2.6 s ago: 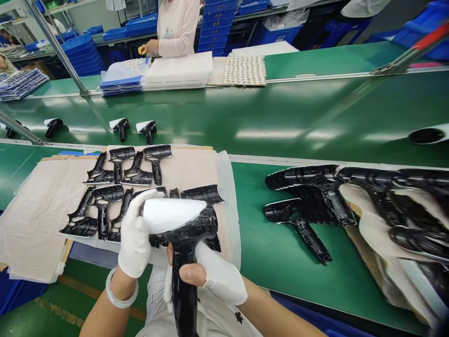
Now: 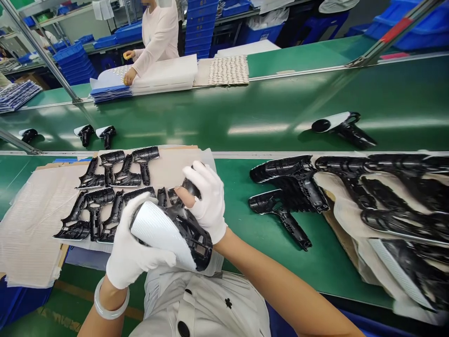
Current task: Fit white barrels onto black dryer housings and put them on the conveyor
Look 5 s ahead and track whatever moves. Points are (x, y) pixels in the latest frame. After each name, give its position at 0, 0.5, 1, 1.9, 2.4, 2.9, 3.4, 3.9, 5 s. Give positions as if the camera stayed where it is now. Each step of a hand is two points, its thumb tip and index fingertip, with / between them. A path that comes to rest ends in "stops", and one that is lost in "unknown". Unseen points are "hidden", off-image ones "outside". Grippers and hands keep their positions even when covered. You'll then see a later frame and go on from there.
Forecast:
assembled black and white dryer housing: (172, 234) hidden (150, 169) (199, 110) (123, 129) stops
black and white dryer half shell: (127, 173) (127, 173) (127, 173) (127, 173) (127, 185) (127, 202) (149, 194) (147, 218) (149, 210)
black and white dryer half shell: (145, 159) (145, 159) (145, 159) (145, 159) (149, 161) (153, 198) (144, 208) (149, 217) (147, 211)
left hand: (180, 261)/(149, 195) (174, 240)/(149, 190) (132, 186)/(149, 188) (112, 184)/(118, 183) unknown

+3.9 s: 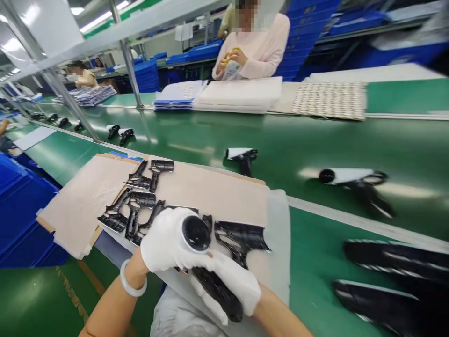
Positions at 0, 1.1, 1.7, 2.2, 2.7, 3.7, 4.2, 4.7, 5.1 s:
black and white dryer half shell: (193, 248) (204, 245) (205, 246) (207, 250) (211, 241) (213, 240) (210, 244) (231, 266) (216, 263)
black and white dryer half shell: (202, 253) (211, 250) (211, 251) (214, 255) (218, 259) (218, 261) (214, 267) (240, 295) (219, 287)
left hand: (215, 265)/(200, 227) (184, 241)/(181, 207) (193, 227)/(179, 203) (171, 224)/(179, 203) (214, 263)/(189, 209) (195, 241)/(192, 209) (220, 272)/(191, 212) (246, 306)/(203, 218) (240, 300)/(199, 217)

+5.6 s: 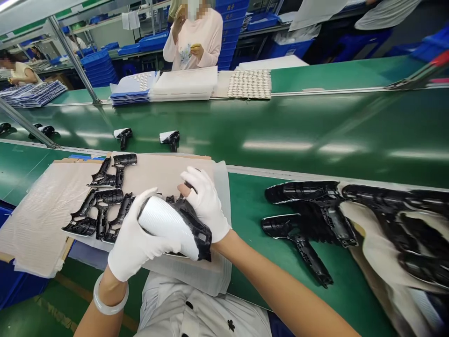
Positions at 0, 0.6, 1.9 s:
black and white dryer half shell: (174, 225) (172, 223) (165, 219)
black and white dryer half shell: (172, 238) (169, 234) (162, 230)
left hand: (180, 239)/(157, 192) (134, 203)/(147, 188) (149, 210)/(142, 187)
right hand: (183, 187)/(174, 190) (179, 182)/(175, 179) (167, 189)/(165, 199)

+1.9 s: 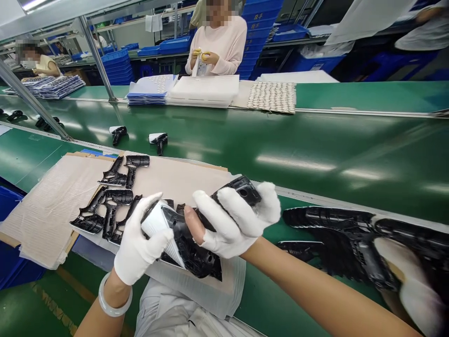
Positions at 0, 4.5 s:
black and white dryer half shell: (186, 234) (145, 197)
black and white dryer half shell: (302, 251) (183, 207)
left hand: (168, 221)/(161, 194) (136, 192)/(148, 192)
right hand: (192, 201)/(188, 212) (185, 211)/(177, 195)

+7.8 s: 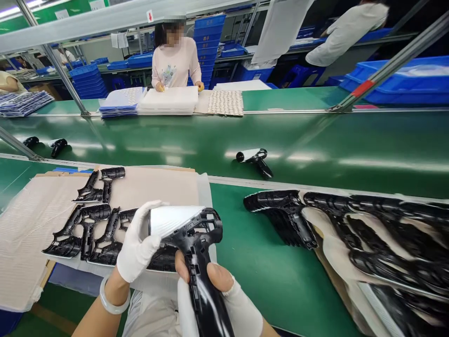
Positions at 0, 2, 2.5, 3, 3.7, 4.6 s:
black and white dryer half shell: (184, 232) (178, 215) (171, 216) (172, 225) (168, 224) (166, 216)
black and white dryer half shell: (191, 239) (178, 229) (169, 230) (169, 239) (164, 236) (162, 227)
left hand: (159, 235)/(159, 204) (171, 237)/(156, 193) (173, 239)/(147, 193) (175, 248)/(152, 196) (142, 204)/(144, 188) (159, 205)/(144, 186)
right hand: (206, 258)/(182, 278) (158, 239)/(159, 248) unknown

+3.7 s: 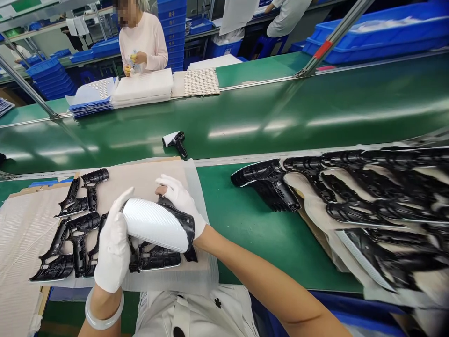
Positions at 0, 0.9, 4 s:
black and white dryer half shell: (156, 236) (152, 227) hidden
left hand: (123, 210)/(126, 190) (142, 207)/(125, 189) unknown
right hand: (159, 197)/(151, 196) (159, 197)/(150, 196) outside

